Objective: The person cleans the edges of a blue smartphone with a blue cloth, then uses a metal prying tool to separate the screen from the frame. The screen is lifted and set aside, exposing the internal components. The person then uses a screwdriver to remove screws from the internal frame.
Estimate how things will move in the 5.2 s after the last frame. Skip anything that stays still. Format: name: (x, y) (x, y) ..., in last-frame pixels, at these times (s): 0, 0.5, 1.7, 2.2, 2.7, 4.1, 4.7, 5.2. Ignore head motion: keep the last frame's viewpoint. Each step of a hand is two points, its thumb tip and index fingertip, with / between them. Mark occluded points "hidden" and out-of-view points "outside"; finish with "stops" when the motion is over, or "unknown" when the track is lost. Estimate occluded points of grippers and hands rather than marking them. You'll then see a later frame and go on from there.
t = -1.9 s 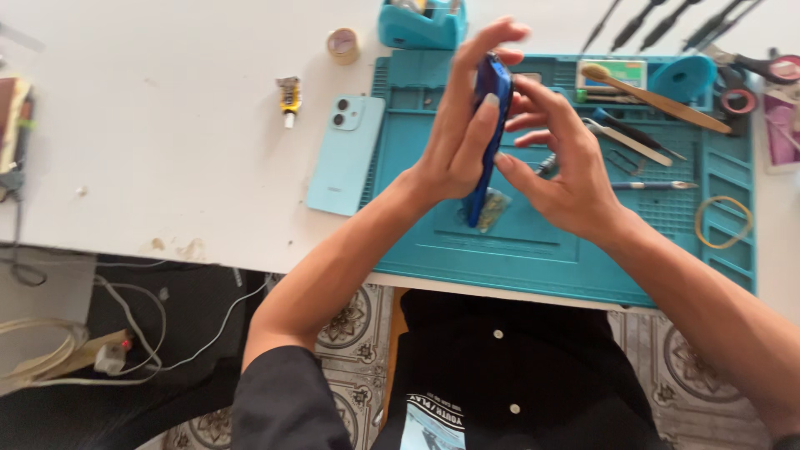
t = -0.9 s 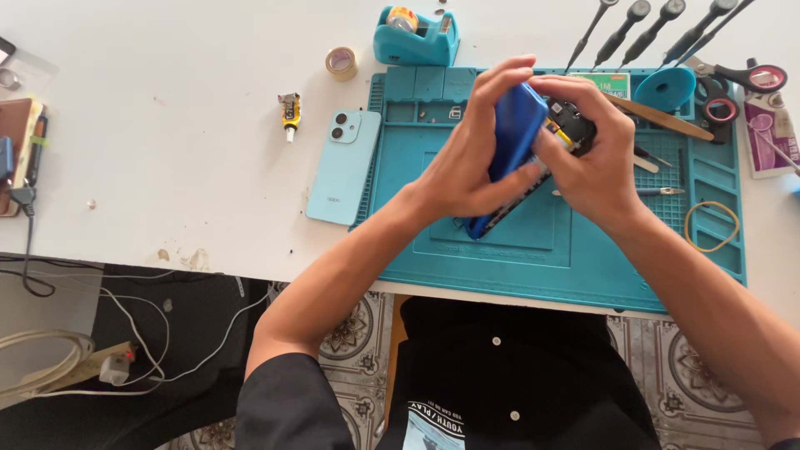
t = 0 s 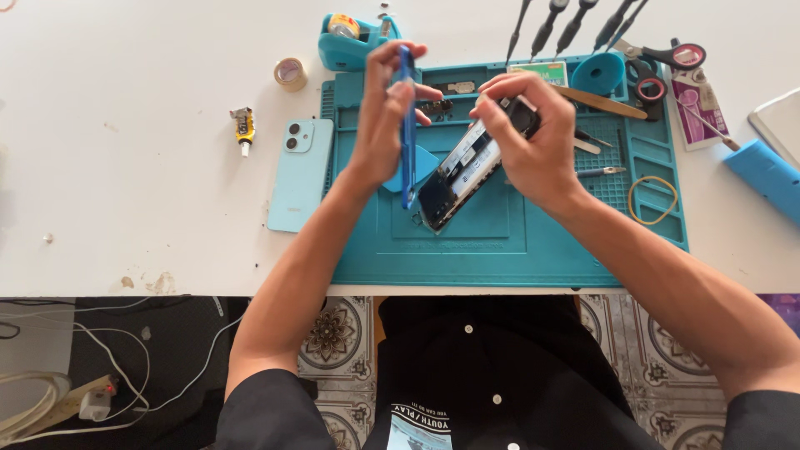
blue phone back cover: (408, 127) (376, 107) (366, 68) (374, 69) (373, 71) (341, 59) (345, 63) (351, 68)
phone body with exposed battery: (475, 162) (533, 155) (576, 205) (545, 234) (516, 262) (516, 251) (509, 254) (517, 255)
blue plastic pry card: (415, 167) (415, 167) (415, 167) (415, 167) (415, 167) (425, 122) (442, 117) (442, 117)
small clear bag of screws: (440, 212) (440, 212) (440, 212) (440, 212) (438, 212) (430, 168) (449, 153) (449, 153)
left hand: (407, 83)/(409, 41) (336, 56)/(356, 28) (321, 46)/(292, 12) (334, 45)/(311, 19) (335, 43)/(312, 17) (291, 43)/(258, 19) (300, 56)/(273, 25) (312, 60)/(286, 39)
right hand: (485, 105)/(489, 99) (551, 68)/(533, 80) (506, 147)/(488, 156) (476, 217)/(470, 190) (454, 265)/(447, 244) (443, 181)/(430, 145) (520, 285)/(534, 211) (551, 295)/(560, 217)

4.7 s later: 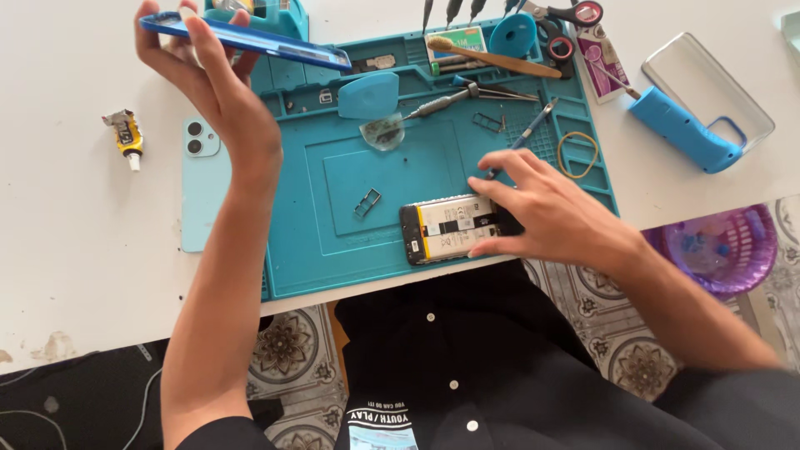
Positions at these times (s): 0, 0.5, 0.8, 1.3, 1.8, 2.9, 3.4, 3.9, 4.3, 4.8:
blue phone back cover: (248, 40) (256, 46) (257, 49) (267, 51) (312, 63) (360, 85) (371, 88) (340, 65) (340, 67) (384, 58)
left hand: (189, 33)/outside (205, 38)/(165, 14) (211, 52)/(172, 19) (218, 45)/(183, 14) (267, 46)/(229, 6) (362, 94)/(303, 18) (380, 105)/(312, 26) (345, 74)/(276, 19) (323, 60)/(259, 14) (324, 55)/(311, 44)
right hand: (476, 256)/(477, 180) (506, 260)/(503, 182) (500, 264)/(507, 180) (494, 261)/(488, 198) (482, 211)/(485, 201) (403, 130)/(396, 126) (413, 127)/(404, 123) (409, 133)/(408, 129) (427, 231)/(416, 228) (423, 107)/(422, 106)

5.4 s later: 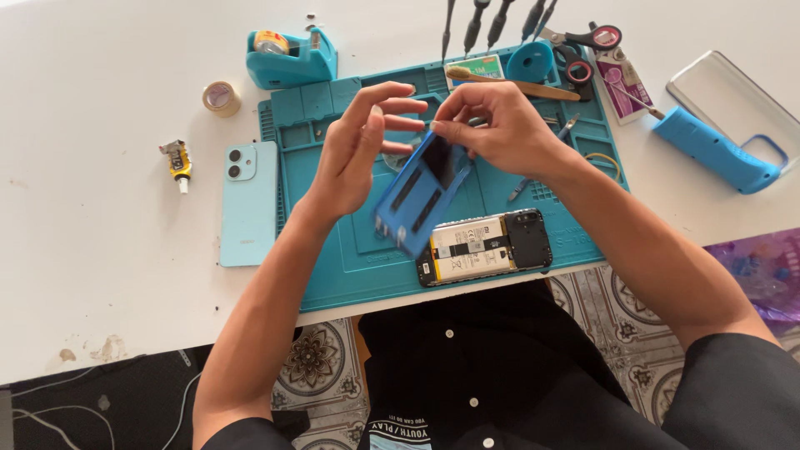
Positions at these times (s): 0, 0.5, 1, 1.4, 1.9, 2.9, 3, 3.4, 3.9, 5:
blue phone back cover: (421, 190) (410, 205) (390, 167) (395, 146) (394, 144) (394, 147) (392, 147) (394, 149) (390, 150) (395, 142)
left hand: (382, 109)/(411, 85) (434, 215)/(371, 185) (405, 135)/(404, 125) (396, 127)/(396, 113) (395, 126)/(395, 110) (393, 126)/(392, 111) (395, 125)/(392, 112) (395, 129)/(395, 115) (402, 125)/(398, 117) (406, 123)/(401, 111)
right hand: (434, 130)/(437, 128) (446, 129)/(445, 125) (427, 169)/(422, 160) (425, 169)/(423, 161) (424, 173)/(416, 169) (425, 181)/(415, 170) (425, 181)/(417, 171) (420, 181)/(417, 174) (421, 180)/(417, 176) (420, 175)/(419, 170)

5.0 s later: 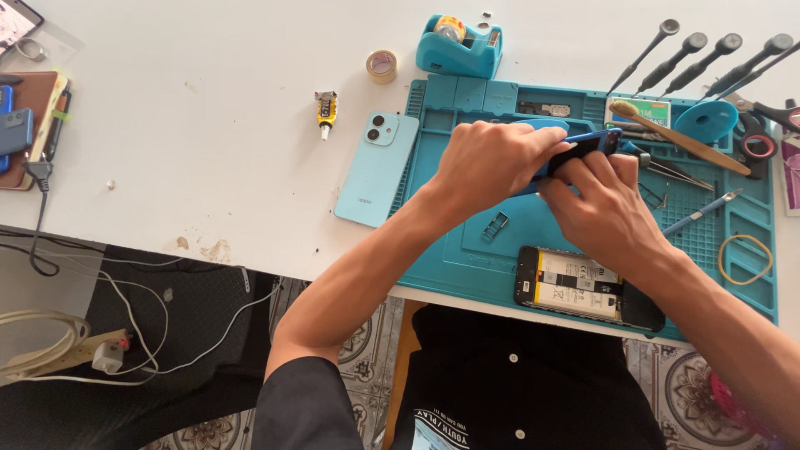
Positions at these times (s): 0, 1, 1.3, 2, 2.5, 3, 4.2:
blue phone back cover: (556, 160) (527, 136) (500, 127) (461, 131) (449, 129) stops
phone body with exposed battery: (588, 290) (588, 290) (588, 290) (588, 290) (587, 285) (590, 287) (528, 259)
left hand: (564, 145)/(560, 132) (527, 100)/(524, 96) (488, 94)/(485, 97) (452, 96)/(443, 97) (556, 138)/(536, 134) (507, 209)/(499, 178) (496, 205)/(510, 161)
right hand: (548, 199)/(550, 194) (569, 181)/(576, 149) (573, 183)/(586, 147) (570, 189)/(584, 151) (578, 327)/(583, 245) (578, 332)/(571, 248) (557, 209)/(558, 202)

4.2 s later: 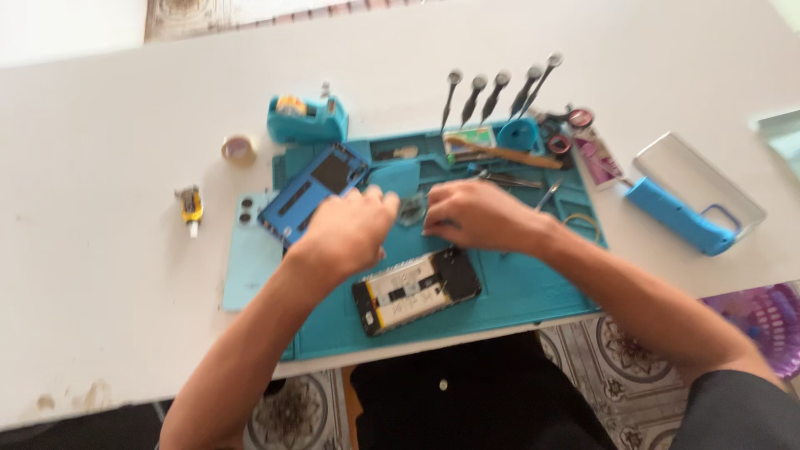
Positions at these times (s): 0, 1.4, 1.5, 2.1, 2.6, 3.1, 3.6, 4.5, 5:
dark precision screwdriver: hidden (466, 192) (464, 193) (440, 210) (438, 211) (434, 215) (446, 209) (446, 176) (428, 179)
left hand: (380, 250)/(379, 207) (412, 240)/(413, 233) (411, 238)/(413, 233) (408, 232)/(415, 232) (408, 232)/(416, 231) (410, 232)/(416, 231) (410, 240)/(416, 233) (435, 206)/(422, 203) (414, 177)/(406, 176)
right hand: (431, 238)/(431, 231) (470, 203)/(462, 192) (467, 201)/(460, 195) (444, 208)/(443, 207) (445, 206)/(445, 207) (441, 210)/(443, 211) (446, 191)/(447, 195) (504, 142)/(495, 164) (498, 148)/(482, 161)

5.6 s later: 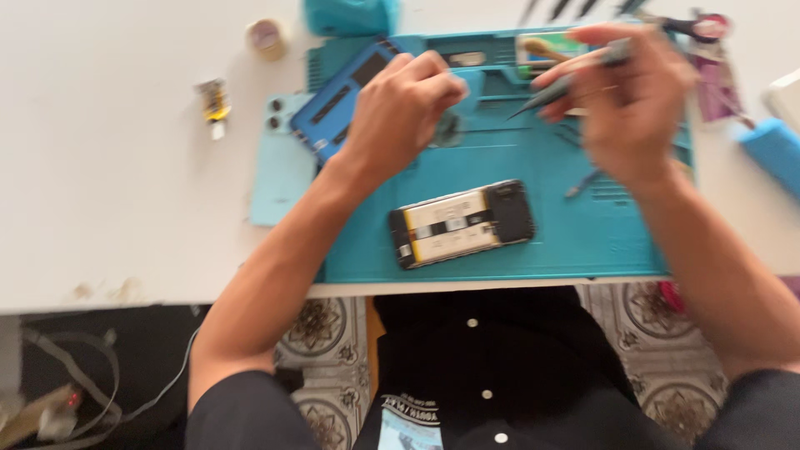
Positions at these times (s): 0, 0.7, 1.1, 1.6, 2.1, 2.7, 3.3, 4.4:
dark precision screwdriver: (572, 80) (540, 135) (533, 145) (543, 159) (539, 161) (535, 163) (546, 159) (574, 140)
left hand: (456, 95)/(459, 92) (489, 224)/(466, 183) (484, 225)/(448, 188) (487, 196)/(454, 172) (487, 160)/(455, 156) (479, 53)/(440, 28) (482, 61)/(434, 33) (502, 141)/(498, 135)
right hand: (578, 59)/(577, 49) (527, 121)/(527, 111) (520, 135)/(520, 127) (526, 165)/(538, 150) (522, 170)/(530, 147) (530, 188)/(511, 135) (544, 181)/(521, 138) (547, 141)/(558, 121)

